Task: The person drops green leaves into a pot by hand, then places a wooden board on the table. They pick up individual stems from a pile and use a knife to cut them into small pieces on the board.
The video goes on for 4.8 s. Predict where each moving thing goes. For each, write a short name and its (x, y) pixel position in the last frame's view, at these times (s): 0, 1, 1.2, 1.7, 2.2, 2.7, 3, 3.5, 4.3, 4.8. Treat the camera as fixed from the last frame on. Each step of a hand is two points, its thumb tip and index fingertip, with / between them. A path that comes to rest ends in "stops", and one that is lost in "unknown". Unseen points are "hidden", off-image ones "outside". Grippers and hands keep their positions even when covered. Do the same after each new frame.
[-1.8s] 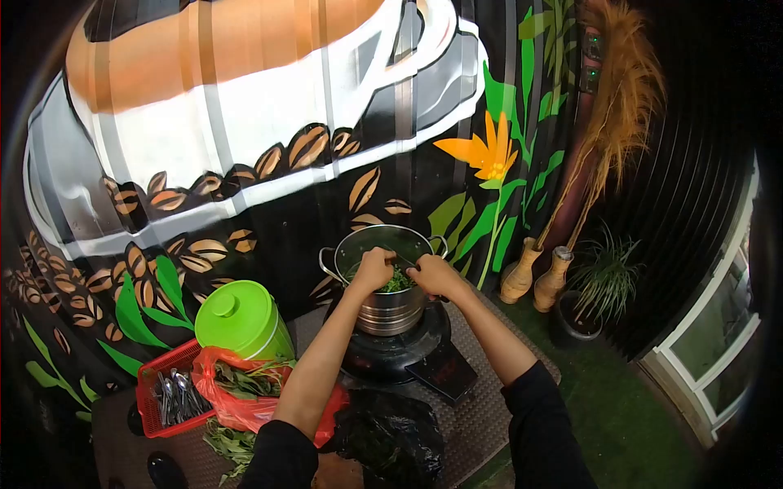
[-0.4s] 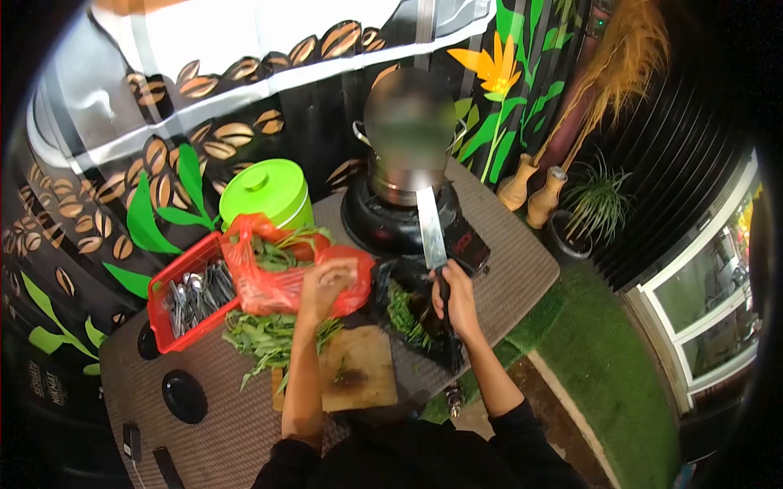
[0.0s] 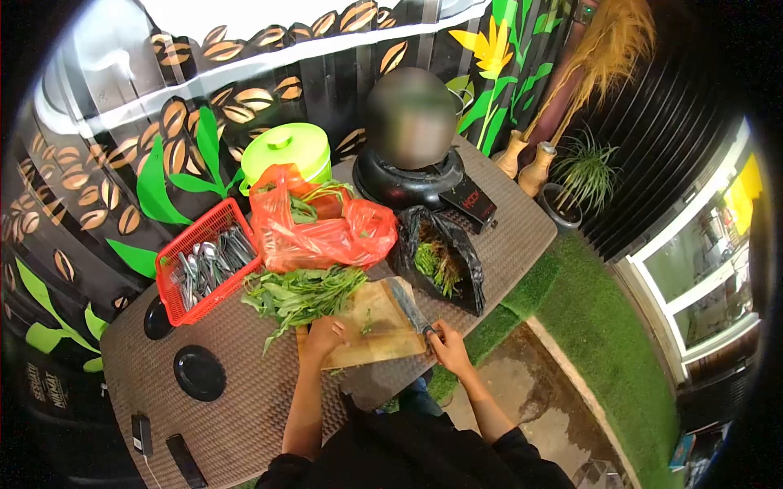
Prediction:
kitchen knife with black handle: (416, 318) (383, 338) (377, 340) (386, 340) (366, 342) (409, 267) (463, 128) (459, 96) stops
left hand: (345, 332)/(345, 327) (352, 322)/(355, 316) (357, 329)/(358, 319) (359, 320)/(363, 315) (359, 329)/(361, 321) (398, 250)/(398, 240) (448, 109)/(446, 102) (427, 86)/(425, 75) (437, 98)/(437, 96) (447, 104)/(449, 102)
right hand: (431, 328)/(433, 329) (389, 357)/(400, 354) (387, 358)/(398, 354) (386, 359)/(398, 356) (368, 358)/(378, 360) (418, 285)/(428, 289) (474, 135)/(479, 143) (462, 100)/(466, 99) stops

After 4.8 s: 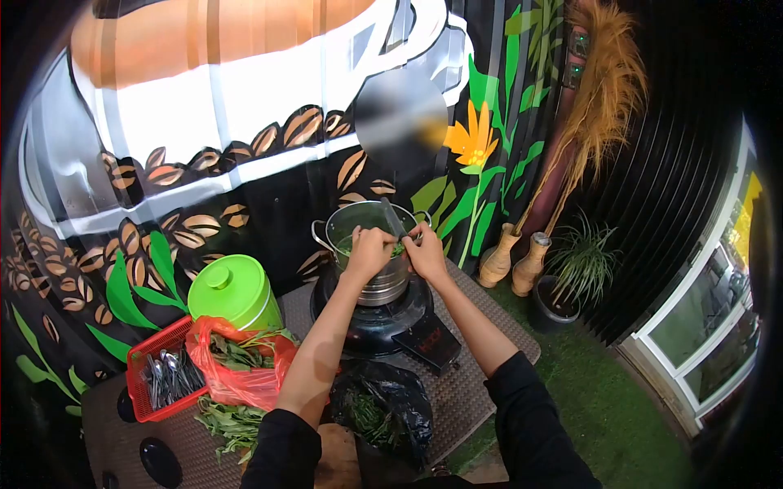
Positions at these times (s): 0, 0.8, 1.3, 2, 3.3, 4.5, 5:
kitchen knife with black handle: (398, 227) (397, 236) (306, 406) (321, 474) outside (297, 476) (309, 464)
left hand: (389, 244)/(392, 240) (366, 265)/(370, 246) (261, 412)/(263, 407) (285, 431)/(286, 429) (273, 456)/(282, 448) (304, 472)/(312, 464) (298, 469)/(308, 461)
right hand: (405, 235)/(413, 233) (405, 253)/(409, 249) (320, 433)/(320, 426) outside outside outside/(314, 478) (314, 482)/(322, 469)

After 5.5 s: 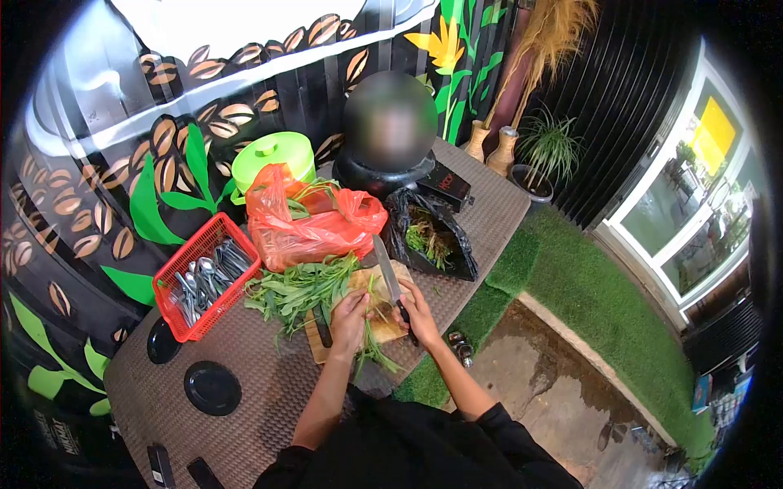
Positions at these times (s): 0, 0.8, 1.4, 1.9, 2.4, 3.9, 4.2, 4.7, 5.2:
kitchen knife with black handle: (391, 281) (375, 298) (387, 280) (387, 281) (372, 296) (418, 268) (436, 231) (439, 229) (389, 296)
leafy green stem: (368, 330) (371, 335) (369, 332) (365, 331) (368, 335) (377, 326) (383, 318) (395, 313) (394, 313)
left hand: (365, 293)/(367, 288) (375, 301)/(386, 297) (362, 293)/(372, 295) (363, 289)/(369, 284) (371, 294)/(377, 292) (387, 286)/(393, 283) (392, 276)/(396, 271) (395, 273)/(401, 267) (382, 286)/(386, 278)
right hand: (400, 294)/(397, 279) (388, 314)/(391, 288) (395, 299)/(395, 283) (396, 297)/(395, 289) (385, 309)/(392, 281) (421, 276)/(420, 264) (440, 239)/(434, 246) (440, 241)/(446, 236) (408, 316)/(405, 309)

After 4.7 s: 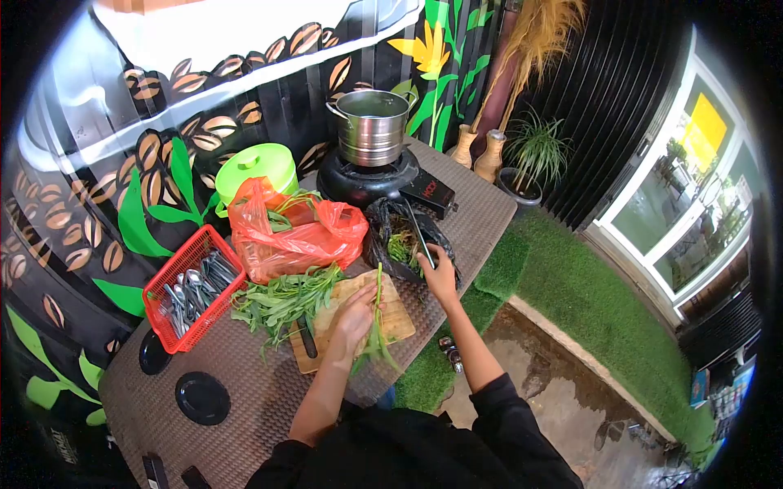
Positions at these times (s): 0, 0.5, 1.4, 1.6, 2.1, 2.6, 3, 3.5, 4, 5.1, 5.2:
kitchen knife with black handle: (420, 238) (368, 308) (349, 316) (358, 324) (372, 296) (364, 323) (356, 314) (363, 306) (428, 284) (360, 317) (358, 312)
leafy green stem: (376, 324) (375, 324) (359, 335) (348, 336) (347, 334) (361, 332) (367, 341) (354, 325) (351, 322) (364, 321) (366, 324)
left hand: (375, 285)/(381, 278) (361, 298)/(366, 289) (343, 307)/(344, 298) (332, 301)/(332, 293) (336, 300)/(336, 296) (352, 303)/(353, 304) (351, 308)/(351, 298) (338, 308)/(329, 297) (338, 300)/(334, 291) (352, 306)/(349, 300) (352, 307)/(351, 301)
right hand: (420, 251)/(427, 245) (387, 328)/(384, 320) (360, 333)/(364, 316) (370, 317)/(368, 323) (388, 310)/(385, 306) (375, 340)/(372, 321) (371, 336)/(372, 318) (383, 315)/(375, 310) (433, 301)/(427, 296) (376, 334)/(371, 319) (375, 334)/(372, 316)

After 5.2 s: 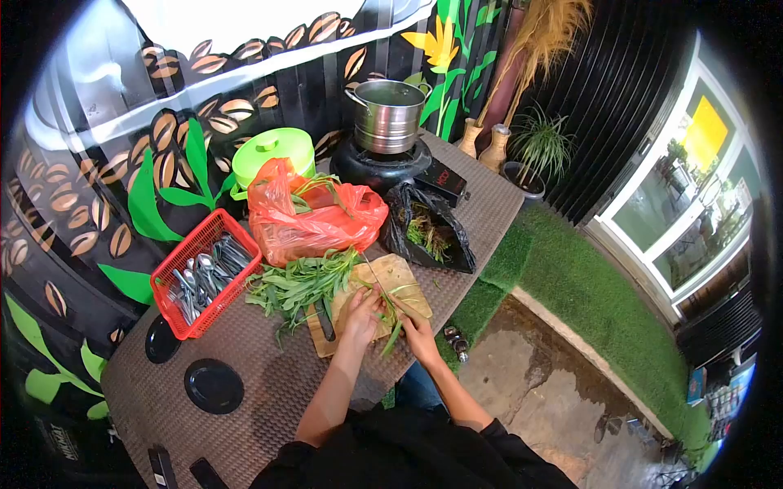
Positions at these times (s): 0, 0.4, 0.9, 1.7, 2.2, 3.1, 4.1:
kitchen knife with black handle: (383, 291) (388, 281) (423, 265) (379, 313) (393, 292) (381, 299) (387, 305)
leafy green stem: (388, 304) (372, 306) (370, 301) (372, 303) (393, 306) (375, 307) (379, 298)
left hand: (375, 288)/(373, 282) (354, 279)/(351, 278) (359, 275)/(348, 274) (371, 278)/(356, 276) (379, 287)/(377, 280) (363, 291)/(356, 283) (375, 283)/(368, 279)
right hand: (400, 312)/(396, 295) (399, 295)/(396, 294) (434, 285)/(428, 281) (401, 326)/(396, 312) (413, 314)/(404, 299) (398, 295)/(399, 308) (405, 321)/(400, 309)

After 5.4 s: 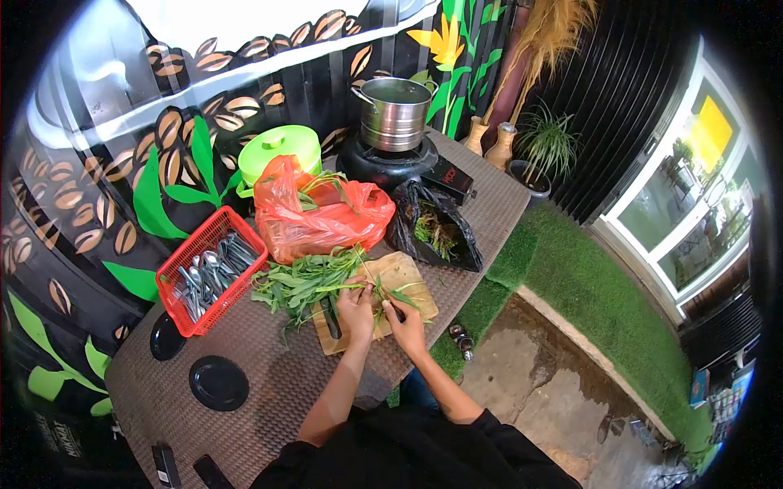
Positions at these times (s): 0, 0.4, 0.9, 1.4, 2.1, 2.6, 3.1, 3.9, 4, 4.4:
kitchen knife with black handle: (384, 296) (391, 288) (425, 265) (394, 302) (401, 300) (405, 286) (403, 291) (400, 292) (396, 295) (393, 290)
left hand: (372, 283)/(364, 276) (367, 286)/(361, 276) (371, 282)/(361, 266) (388, 285)/(375, 265) (390, 287)/(383, 273) (380, 283)/(374, 274) (383, 286)/(378, 277) (389, 285)/(386, 279) (386, 285)/(385, 279) (383, 290)/(387, 289)
right hand: (385, 301)/(391, 291) (398, 284)/(391, 295) (436, 289)/(430, 287) (411, 312)/(406, 296) (407, 305)/(408, 290) (415, 293)/(416, 307) (419, 303)/(408, 301) (421, 308)/(408, 302) (414, 310)/(406, 300) (406, 311)/(399, 295)

